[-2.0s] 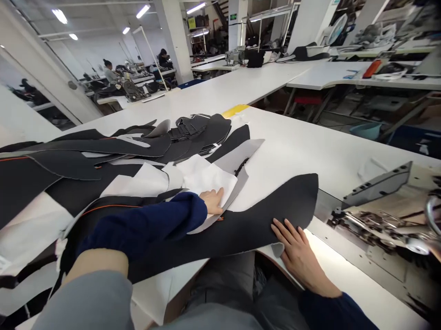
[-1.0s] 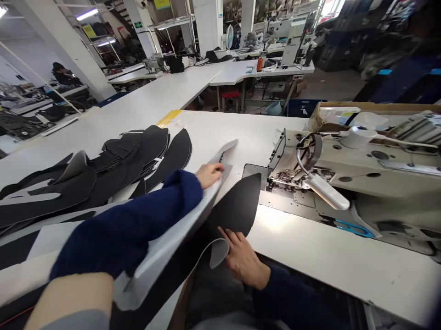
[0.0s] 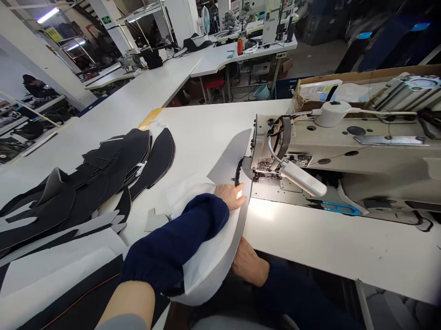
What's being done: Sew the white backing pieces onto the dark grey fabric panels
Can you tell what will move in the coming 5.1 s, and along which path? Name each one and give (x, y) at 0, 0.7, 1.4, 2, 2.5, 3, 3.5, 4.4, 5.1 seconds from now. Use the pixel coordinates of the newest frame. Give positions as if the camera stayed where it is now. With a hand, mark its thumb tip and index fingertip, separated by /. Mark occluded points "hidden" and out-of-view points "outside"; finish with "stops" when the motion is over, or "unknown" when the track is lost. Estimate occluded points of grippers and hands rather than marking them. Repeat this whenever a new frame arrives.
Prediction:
long dark grey fabric panel with orange stitching: (247, 168) hidden hidden hidden hidden (234, 244) (190, 286) (178, 294) (181, 289)
white backing piece with grey edging: (217, 225) (219, 226) (230, 219) (228, 219) (222, 191) (221, 189) (219, 189) (220, 186) (225, 177)
left hand: (244, 197)/(243, 185) (246, 195)/(245, 184) (253, 192)/(251, 180) (253, 191)/(251, 180) (255, 241)/(253, 209) (234, 228)/(242, 213) (243, 224)/(248, 206) (249, 215)/(253, 199) (245, 217)/(252, 201)
right hand: (228, 250)/(224, 254) (229, 251)/(225, 254) (236, 247)/(231, 250) (234, 247)/(230, 251) (248, 241)/(238, 234) (193, 280)/(190, 271) (234, 249)/(229, 236) (230, 254)/(229, 249) (223, 255)/(217, 243)

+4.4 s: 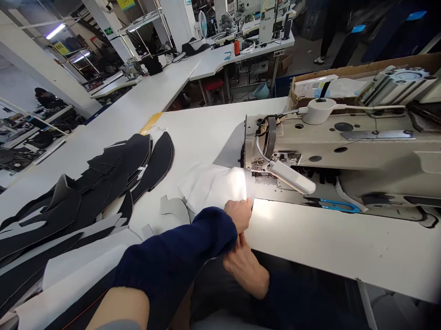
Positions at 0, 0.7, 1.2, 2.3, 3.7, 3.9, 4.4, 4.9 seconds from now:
long dark grey fabric panel with orange stitching: (176, 293) (179, 288) (176, 292) (180, 280) (183, 274) (183, 260) (184, 258) (192, 259)
white backing piece with grey edging: (217, 186) (221, 178) (224, 181) (227, 168) (227, 164) (226, 162) stops
left hand: (245, 214)/(250, 198) (241, 216)/(248, 200) (240, 213)/(247, 202) (240, 198)/(247, 192) (245, 196)/(247, 195) (237, 199)/(249, 197) (238, 199)/(248, 191) (245, 196)/(252, 187)
right hand: (228, 254)/(226, 249) (220, 255)/(214, 243) (217, 252)/(210, 243) (212, 240)/(216, 223) (217, 237)/(218, 222) (217, 238)/(218, 218) (220, 233)/(222, 216) (232, 225)/(233, 212)

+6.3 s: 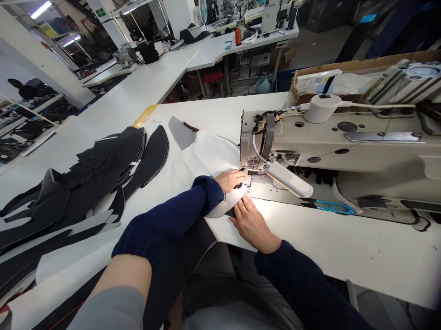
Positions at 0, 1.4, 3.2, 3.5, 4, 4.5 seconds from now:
long dark grey fabric panel with orange stitching: (185, 257) (185, 257) (202, 253) (154, 307) (157, 300) (176, 251)
white backing piece with grey edging: (212, 158) (213, 154) (196, 158) (190, 196) (107, 245) (109, 218)
left hand: (240, 181)/(247, 180) (243, 176)/(243, 174) (230, 184)/(229, 185) (187, 261)/(186, 249) (134, 275)/(137, 267) (133, 243)/(128, 240)
right hand: (230, 215)/(234, 200) (234, 203)/(230, 197) (256, 202)/(254, 196) (217, 190)/(225, 186) unknown

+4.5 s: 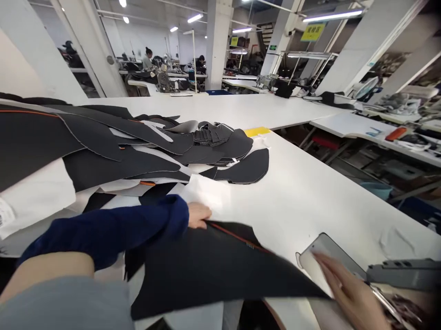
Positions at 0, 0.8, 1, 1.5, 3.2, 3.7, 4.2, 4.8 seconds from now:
long dark grey fabric panel with orange stitching: (214, 266) (269, 270) (269, 270) hidden hidden hidden hidden hidden
small curved dark grey fabric panel: (249, 168) (256, 173) (283, 197) (280, 249) (336, 268) hidden hidden hidden
white backing piece with grey edging: hidden hidden hidden hidden (262, 291) (271, 296) (278, 301) (285, 300)
right hand: (312, 253)/(305, 244) (266, 193)/(259, 192) (307, 230)/(298, 225) (275, 296)/(272, 282) outside/(251, 306) outside/(274, 307) outside/(279, 320) outside/(268, 311)

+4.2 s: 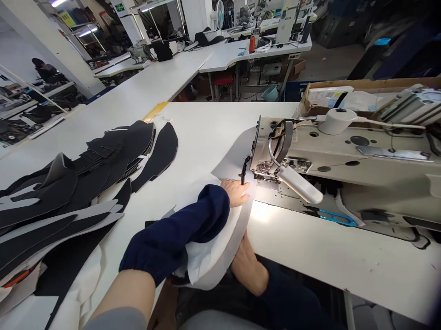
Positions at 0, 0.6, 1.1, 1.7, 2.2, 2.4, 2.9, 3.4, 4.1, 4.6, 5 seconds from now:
small curved dark grey fabric panel: hidden hidden (239, 239) hidden hidden hidden hidden (246, 204) (245, 198) (241, 199) (237, 204)
white backing piece with grey edging: (220, 225) (224, 219) (222, 198) (226, 185) (225, 173) (226, 171) (226, 169) (227, 162) stops
left hand: (248, 197)/(249, 187) (250, 200)/(251, 186) (239, 235)/(247, 221) (247, 212)/(253, 201) (248, 194)/(254, 186) (246, 199)/(252, 194) (244, 202)/(251, 193) (249, 191)/(253, 184) (244, 194)/(248, 192) (242, 192)/(250, 186) (244, 191)/(253, 186)
right hand: (228, 253)/(218, 238) (222, 254)/(213, 239) (222, 262)/(219, 252) (232, 244)/(230, 238) (213, 246)/(216, 227) (212, 243)/(218, 223) (210, 241)/(217, 224) (221, 232)/(230, 214) (224, 227)/(230, 209) (226, 222)/(232, 206) (229, 223)/(235, 207)

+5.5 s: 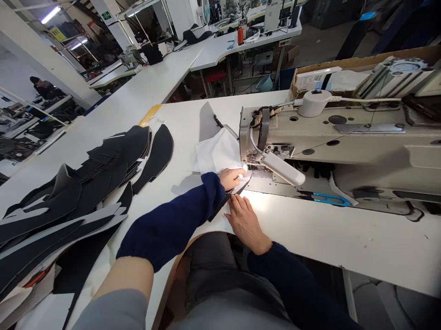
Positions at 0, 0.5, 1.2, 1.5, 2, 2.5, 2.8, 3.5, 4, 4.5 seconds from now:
small curved dark grey fabric panel: (231, 197) (238, 191) (220, 199) (220, 200) (223, 203) (231, 203) stops
white backing piece with grey edging: (219, 154) (220, 153) (219, 149) (219, 151) (216, 152) (215, 154) stops
left hand: (237, 180)/(245, 177) (239, 189)/(244, 183) (233, 184)/(238, 187) (236, 182)/(239, 183) (237, 183)/(245, 179) (237, 181)/(245, 181) (241, 181)/(246, 177) (241, 178)/(246, 177) (245, 183)/(246, 179) (241, 184)/(245, 181)
right hand: (226, 213)/(228, 199) (225, 215)/(229, 200) (227, 209)/(231, 194) (228, 208)/(231, 194) (234, 208)/(235, 196) (242, 202)/(244, 191) (240, 204)/(239, 194) (235, 205)/(237, 193) (232, 208)/(234, 195) (232, 209)/(233, 197)

